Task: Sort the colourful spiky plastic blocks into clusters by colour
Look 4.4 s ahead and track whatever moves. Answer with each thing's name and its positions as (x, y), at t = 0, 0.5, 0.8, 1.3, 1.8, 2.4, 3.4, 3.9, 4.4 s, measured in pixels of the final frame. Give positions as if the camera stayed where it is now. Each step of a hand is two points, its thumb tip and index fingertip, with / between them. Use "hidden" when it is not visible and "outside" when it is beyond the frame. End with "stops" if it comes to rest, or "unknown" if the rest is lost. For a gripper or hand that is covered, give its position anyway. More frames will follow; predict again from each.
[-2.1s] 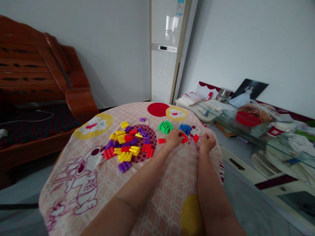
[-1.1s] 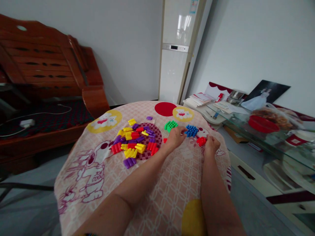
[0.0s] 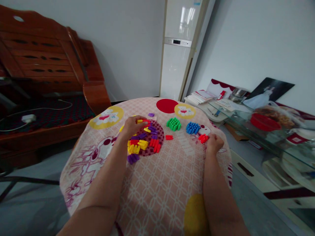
red spiky block: (145, 123) (171, 134) (173, 136) (174, 135) (176, 136) (196, 135) hidden hidden (199, 138)
red spiky block: (143, 125) (143, 125) (143, 125) (143, 125) (143, 125) (143, 125) (144, 124) (145, 124) (172, 133)
yellow spiky block: (140, 121) (167, 131) (167, 137) (153, 133) stops
left hand: (147, 123)/(146, 121) (170, 135)/(172, 131) (168, 133)/(172, 130) (170, 137)/(176, 133) (175, 137)/(174, 138) (172, 136)/(174, 133) (144, 126)/(146, 123) (142, 125)/(142, 124) (169, 131)/(170, 128)

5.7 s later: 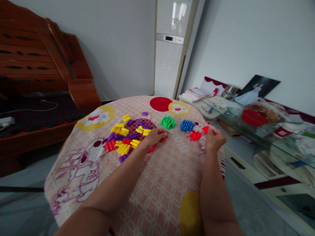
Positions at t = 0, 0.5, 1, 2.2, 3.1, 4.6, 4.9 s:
red spiky block: (205, 130) (203, 138) (201, 137) hidden (201, 137) (201, 137) hidden
red spiky block: (152, 149) (152, 149) (152, 149) (152, 149) (152, 149) (165, 135) (179, 132)
red spiky block: (145, 143) (145, 143) (145, 143) (145, 143) (145, 143) (158, 141) (158, 139)
left hand: (168, 135)/(169, 134) (168, 135)/(169, 135) (166, 135)/(168, 136) (146, 146)/(152, 141) (142, 142)/(150, 139) (161, 139)/(159, 139) (159, 136)/(157, 138)
right hand: (211, 131)/(210, 131) (208, 133)/(208, 137) (206, 132)/(204, 137) (190, 129)/(189, 133) (152, 148)/(153, 143) (165, 136)/(164, 134) (181, 131)/(181, 129)

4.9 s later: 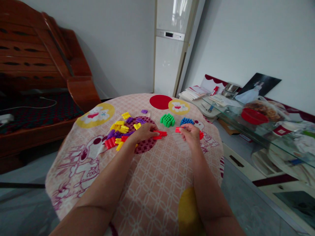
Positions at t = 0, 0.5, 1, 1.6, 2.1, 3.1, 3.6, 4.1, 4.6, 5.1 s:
red spiky block: (179, 130) (196, 133) hidden hidden hidden hidden hidden hidden hidden hidden
red spiky block: (157, 136) (160, 138) (166, 138) (197, 134) (198, 135) (199, 137) (199, 137) hidden hidden hidden
red spiky block: (110, 143) (110, 143) (110, 143) (110, 143) (110, 143) (110, 143) (108, 153) (115, 144) (158, 143) (159, 144)
left hand: (159, 134)/(157, 135) (161, 136)/(159, 137) (165, 139)/(164, 138) (167, 135)/(166, 134) (164, 134)/(164, 134) (117, 143)/(124, 135) (115, 146)/(113, 143) (124, 138)/(123, 138) (159, 141)/(161, 139) (158, 147)/(160, 142)
right hand: (180, 128)/(181, 127) (199, 134)/(199, 135) (188, 128)/(188, 131) (200, 135)/(196, 133) unknown

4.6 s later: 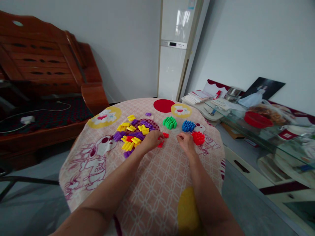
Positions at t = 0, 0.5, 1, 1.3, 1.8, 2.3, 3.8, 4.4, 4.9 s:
small red spiky block: (166, 135) (166, 135) (166, 135) (166, 135) (166, 135) (166, 135) (166, 135) (169, 132) (191, 136)
red spiky block: (160, 144) (161, 144) (193, 136) (193, 135) (195, 137) (195, 137) hidden hidden hidden
red spiky block: (129, 139) (129, 139) (129, 139) (129, 139) (129, 139) (132, 140) (194, 137) hidden hidden
left hand: (162, 142)/(164, 140) (160, 147)/(163, 143) (193, 142)/(192, 137) (195, 142)/(193, 135) (158, 131)/(159, 128) (130, 142)/(131, 139) (184, 138)/(188, 137) (168, 135)/(169, 133) (190, 140)/(192, 135)
right hand: (178, 136)/(176, 139) (204, 129)/(202, 129) (209, 131)/(204, 131) stops

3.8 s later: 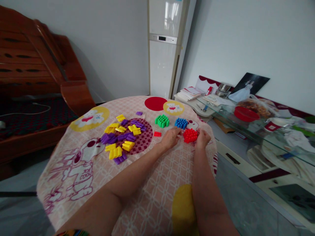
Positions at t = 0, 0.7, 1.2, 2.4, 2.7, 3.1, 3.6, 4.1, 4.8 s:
small red spiky block: (157, 134) (161, 132) (184, 134) hidden hidden hidden hidden hidden hidden
yellow spiky block: (136, 131) (136, 131) (136, 131) (156, 133) (161, 134) (170, 131) stops
yellow spiky block: (132, 128) (132, 128) (132, 128) (132, 128) (132, 128) (134, 129) (136, 129) (160, 133) (166, 135)
left hand: (177, 136)/(181, 135) (160, 134)/(162, 132) (183, 138)/(184, 133) (154, 132)/(155, 130) (160, 135)/(161, 134) (137, 127)/(138, 123) (134, 133)/(136, 128) (162, 132)/(160, 133) (167, 137)/(166, 134)
right hand: (201, 130)/(197, 130) (201, 130)/(197, 130) (201, 130)/(196, 129) (163, 137)/(162, 138) (162, 137)/(163, 140) (171, 134)/(172, 136) (170, 135)/(172, 136) (170, 134)/(171, 136) (170, 137)/(170, 135)

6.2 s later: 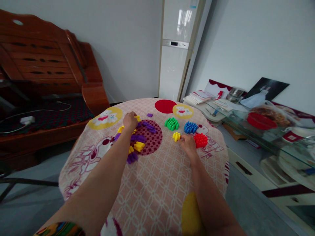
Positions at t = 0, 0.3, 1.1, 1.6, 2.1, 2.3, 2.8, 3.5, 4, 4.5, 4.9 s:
yellow spiky block: (137, 119) (167, 132) (173, 137) (173, 137) (173, 137) (173, 137) hidden hidden hidden hidden hidden
yellow spiky block: (131, 130) (131, 130) (131, 130) (131, 130) (133, 131) (142, 126) (171, 138) stops
yellow spiky block: (126, 126) (126, 126) (126, 126) (126, 126) (126, 126) (126, 126) (126, 126) (129, 125) (143, 126) (145, 127) (165, 128)
left hand: (136, 117)/(137, 116) (163, 130)/(168, 129) (170, 139)/(171, 137) (154, 128)/(156, 124) (133, 129)/(132, 129) (140, 126)/(140, 126) (167, 139)/(169, 138) (129, 123)/(128, 121) (140, 122)/(142, 121) (144, 130)/(146, 124) (164, 131)/(166, 126)

